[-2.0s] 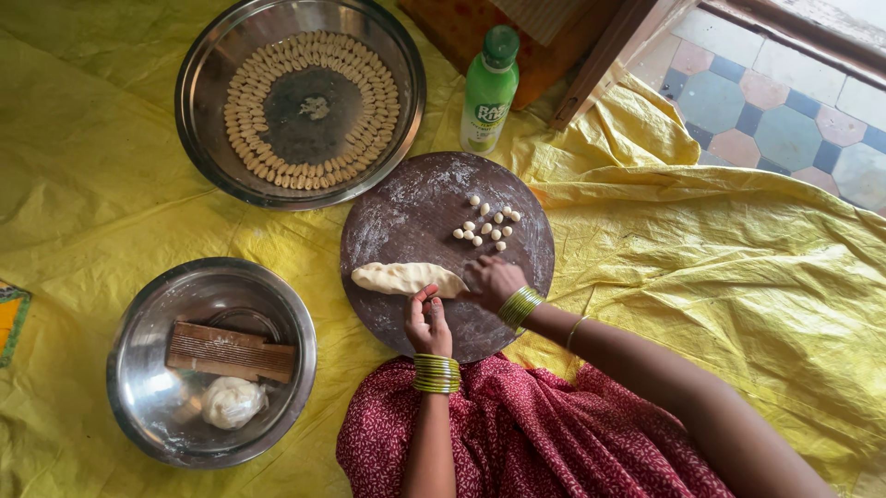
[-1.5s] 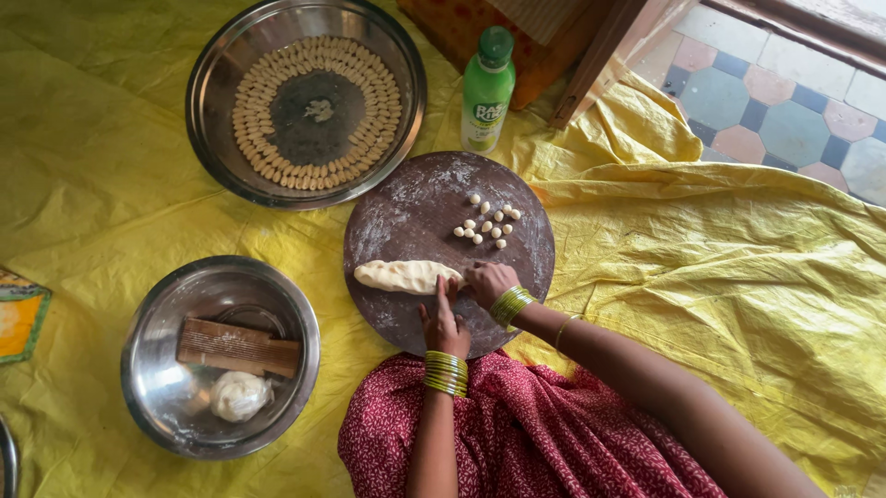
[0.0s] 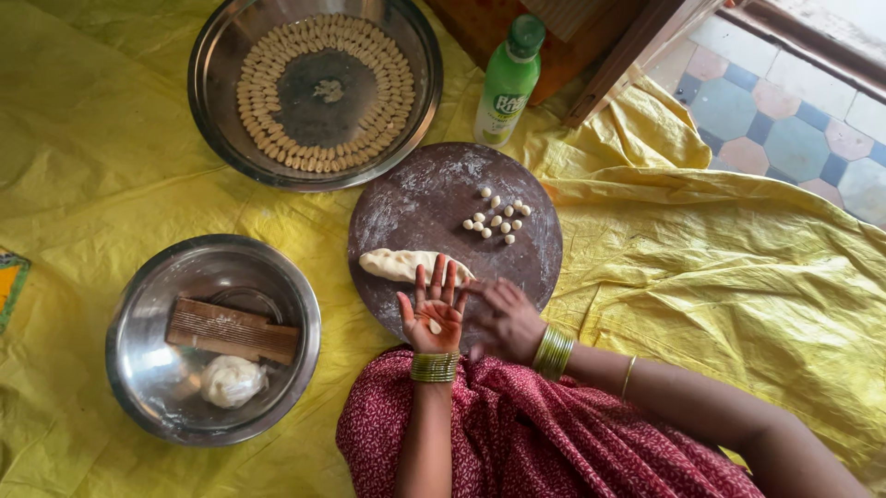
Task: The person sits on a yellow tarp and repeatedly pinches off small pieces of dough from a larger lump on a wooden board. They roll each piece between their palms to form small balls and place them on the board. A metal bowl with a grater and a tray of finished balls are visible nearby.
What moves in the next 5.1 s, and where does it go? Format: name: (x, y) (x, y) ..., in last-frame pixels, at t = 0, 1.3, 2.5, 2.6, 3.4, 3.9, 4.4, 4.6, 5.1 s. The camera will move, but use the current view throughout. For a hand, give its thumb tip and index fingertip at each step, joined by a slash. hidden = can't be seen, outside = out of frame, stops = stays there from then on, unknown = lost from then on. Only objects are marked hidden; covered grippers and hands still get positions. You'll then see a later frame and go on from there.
small dough ball: (435, 326) (442, 332) hidden hidden hidden hidden hidden hidden (459, 295)
left hand: (394, 294)/(420, 263) (395, 297)/(440, 259) (391, 301)/(425, 261) (419, 298)/(460, 266) (409, 305)/(438, 281) (432, 292)/(457, 264) (411, 288)/(449, 258) (424, 291)/(468, 261) (398, 291)/(442, 250)
right hand: (471, 356)/(460, 316) (459, 375)/(443, 330) (450, 400)/(425, 334) (444, 388)/(420, 319) (448, 350)/(426, 294) (425, 322)/(428, 266) (456, 379)/(429, 316) (464, 353)/(444, 290) (478, 282)/(472, 270)

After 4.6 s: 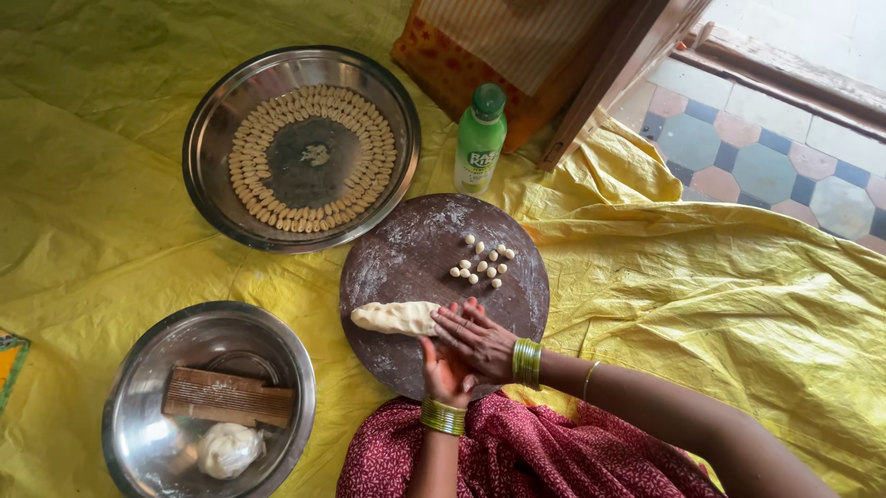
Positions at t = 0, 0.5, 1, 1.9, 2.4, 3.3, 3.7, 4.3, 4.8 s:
small dough ball: hidden (447, 334) (465, 319) hidden hidden hidden hidden hidden (428, 241)
left hand: (413, 332)/(454, 300) (387, 335)/(427, 292) (417, 321)/(435, 293) (464, 327)/(462, 318) (465, 328)/(461, 322) (420, 320)/(413, 306) (452, 322)/(430, 302) (437, 322)/(433, 312) (427, 326)/(424, 314)
right hand: (459, 391)/(433, 330) (465, 320)/(457, 309) (468, 317)/(468, 313) (468, 320)/(467, 315) (468, 329)/(472, 321) (475, 330)/(456, 318) (459, 322)/(451, 306) (501, 261)/(499, 254) (452, 328)/(459, 296)

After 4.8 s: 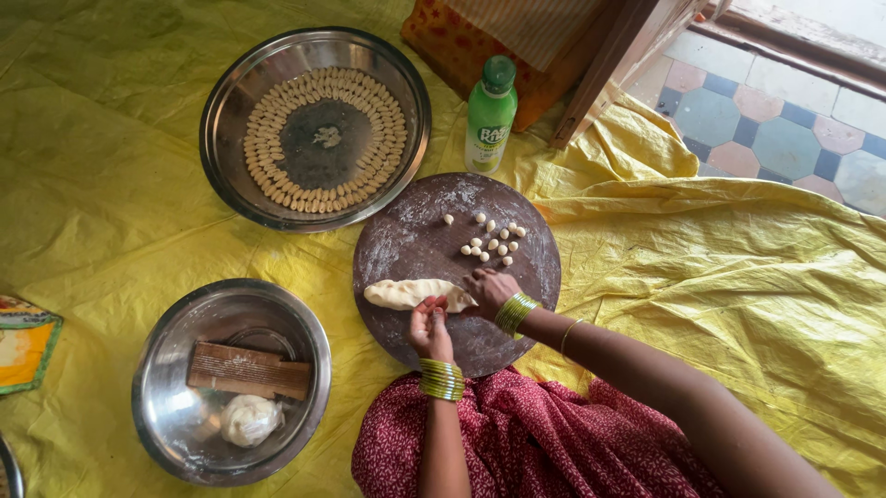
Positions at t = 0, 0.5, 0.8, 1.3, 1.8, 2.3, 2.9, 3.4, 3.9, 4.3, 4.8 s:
small dough ball: hidden hidden hidden (445, 349) hidden hidden hidden hidden (455, 327) (468, 332) hidden
left hand: (439, 307)/(435, 296) (449, 317)/(437, 290) (440, 304)/(435, 290) (405, 319)/(437, 293) (429, 321)/(458, 293) (399, 343)/(436, 294) (414, 331)/(453, 290) (436, 327)/(470, 293) (405, 322)/(448, 281) (414, 320)/(442, 282) (439, 309)/(463, 285)
right hand: (463, 310)/(471, 279) (472, 305)/(484, 304) (488, 336)/(491, 337) (466, 398)/(441, 354) (453, 400)/(436, 324) (461, 429)/(422, 352) (453, 423)/(411, 349) (456, 405)/(418, 336) (471, 304)/(464, 285) (469, 330)/(462, 323) (477, 312)/(477, 308)

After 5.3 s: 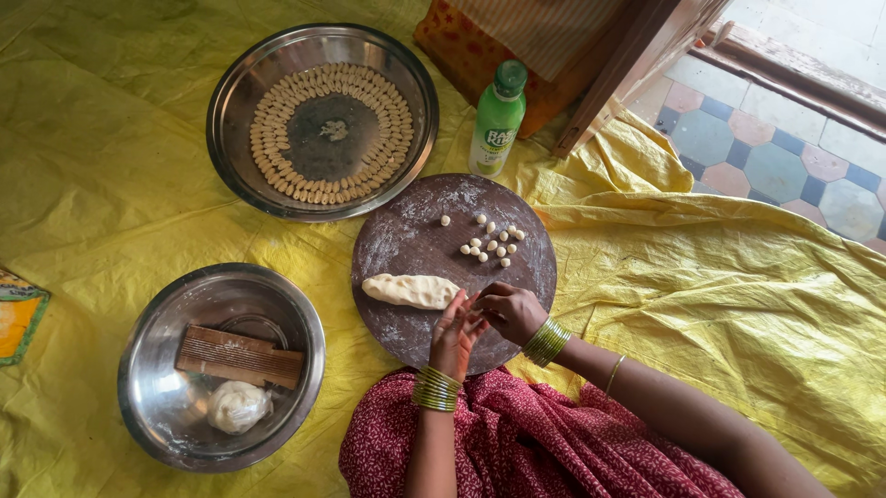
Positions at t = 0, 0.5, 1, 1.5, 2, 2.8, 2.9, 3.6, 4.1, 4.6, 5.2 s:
small dough ball: hidden hidden hidden hidden (438, 315) hidden hidden hidden (478, 226) stops
left hand: (463, 307)/(468, 291) (474, 320)/(472, 311) (481, 329)/(479, 325) (428, 308)/(434, 301) (435, 319)/(426, 290) (465, 320)/(483, 299) (454, 320)/(472, 296) (417, 314)/(416, 281) (424, 314)/(416, 282) (456, 342)/(439, 288) (444, 314)/(451, 295)
right hand: (480, 309)/(475, 306) (478, 316)/(479, 312) (485, 329)/(487, 322) (490, 283)/(485, 289) (469, 294)/(473, 282) (464, 322)/(472, 269) (464, 314)/(469, 268) (479, 225)/(481, 227) (458, 314)/(470, 289) (473, 309)/(493, 318) (475, 343)/(471, 335)

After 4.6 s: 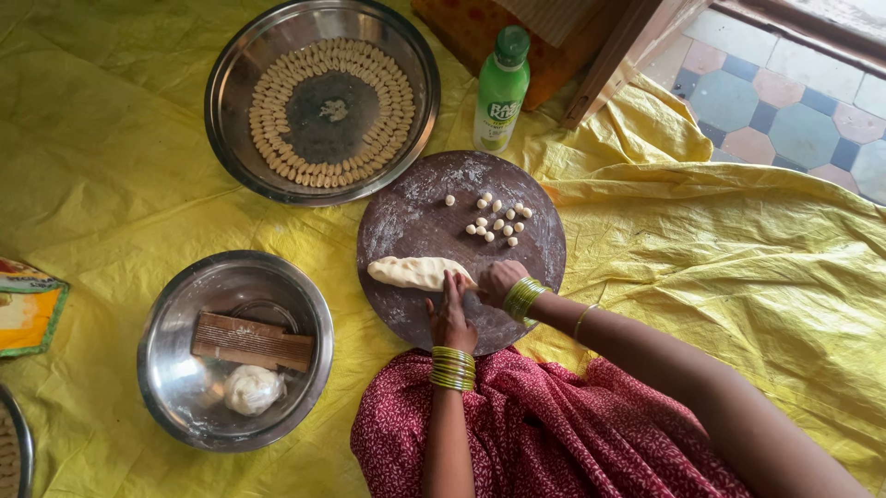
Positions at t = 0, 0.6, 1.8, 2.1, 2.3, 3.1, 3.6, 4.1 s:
left hand: (461, 321)/(442, 267) (448, 293)/(454, 274) (422, 307)/(464, 270) (438, 304)/(464, 280) (406, 308)/(433, 269) (417, 293)/(450, 255) (438, 283)/(455, 264) (450, 293)/(462, 283)
right hand: (478, 287)/(498, 295) (480, 321)/(476, 313) (436, 378)/(417, 329) (448, 319)/(435, 279) (459, 350)/(437, 310) (469, 294)/(460, 285) (473, 293)/(470, 289) (480, 290)/(473, 284)

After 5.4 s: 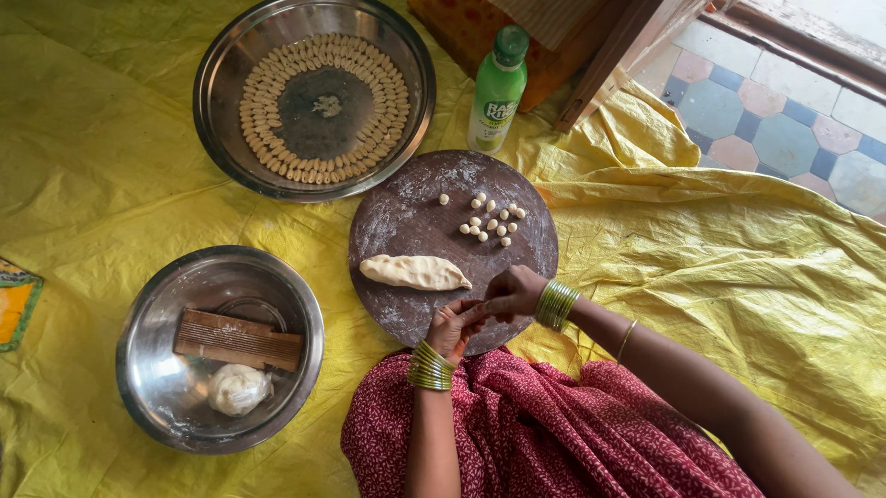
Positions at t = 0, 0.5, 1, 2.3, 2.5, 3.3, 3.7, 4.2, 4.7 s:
small dough ball: hidden (418, 294) (457, 292) hidden hidden (442, 319) (444, 229) (410, 218) (410, 218)
left hand: (478, 309)/(479, 303) (410, 293)/(414, 284) (452, 299)/(449, 282) (427, 299)/(477, 274) (399, 303)/(443, 268) (374, 316)/(405, 269) (401, 295)/(419, 281) (427, 290)/(442, 275) (430, 291)/(429, 269)
right hand: (489, 306)/(494, 308) (475, 272)/(466, 258) (476, 278)/(470, 261) (434, 362)/(422, 298) (443, 362)/(433, 300) (440, 321)/(435, 317) (456, 251)/(462, 244) (457, 290)/(468, 278) (490, 334)/(487, 337)

